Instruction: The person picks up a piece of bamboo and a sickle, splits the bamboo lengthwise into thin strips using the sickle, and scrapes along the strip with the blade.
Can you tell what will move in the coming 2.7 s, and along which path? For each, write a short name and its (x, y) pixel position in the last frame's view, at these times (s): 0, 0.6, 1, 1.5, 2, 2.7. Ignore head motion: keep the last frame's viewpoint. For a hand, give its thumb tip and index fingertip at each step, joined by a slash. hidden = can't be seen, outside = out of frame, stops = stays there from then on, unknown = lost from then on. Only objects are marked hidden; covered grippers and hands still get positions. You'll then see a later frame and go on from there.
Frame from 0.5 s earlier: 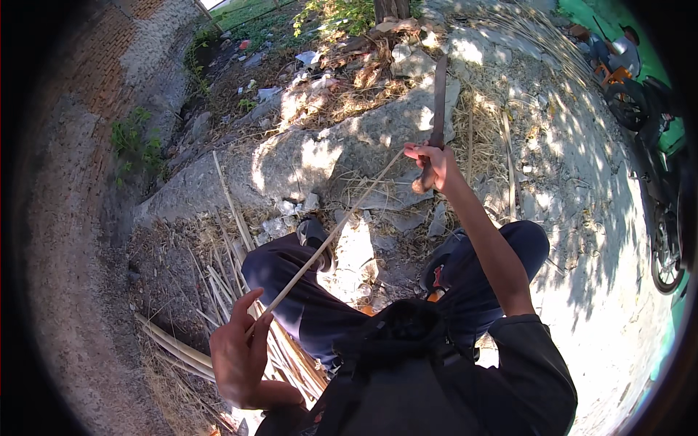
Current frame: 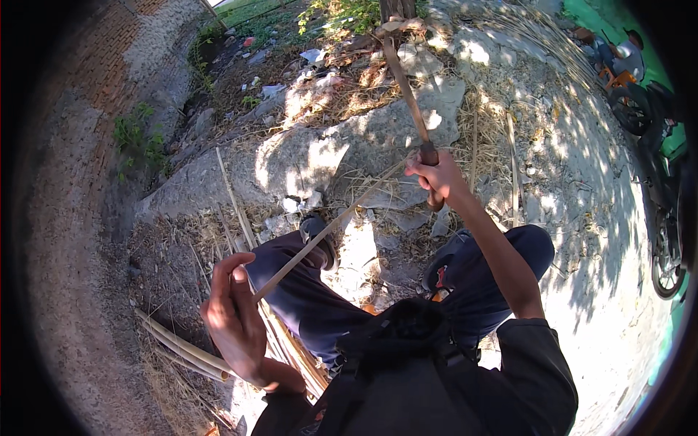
long-bladed sickle knife with wooden handle: (417, 114) (362, 165) (332, 170) (309, 195) (286, 224) (312, 198)
thin bamboo strip: (333, 227) (337, 209) (346, 205) (349, 211) (353, 210) (346, 210)
left hand: (236, 267)/(244, 260) (177, 322)/(224, 256) (189, 313)/(238, 280) (201, 315)/(238, 296) (227, 295)/(236, 298) (223, 305)/(242, 291)
right hand: (409, 164)/(421, 168) (390, 213)/(406, 226) (385, 234)/(396, 238) (378, 266)/(378, 256) (370, 287)/(373, 273) (372, 261)/(377, 253)

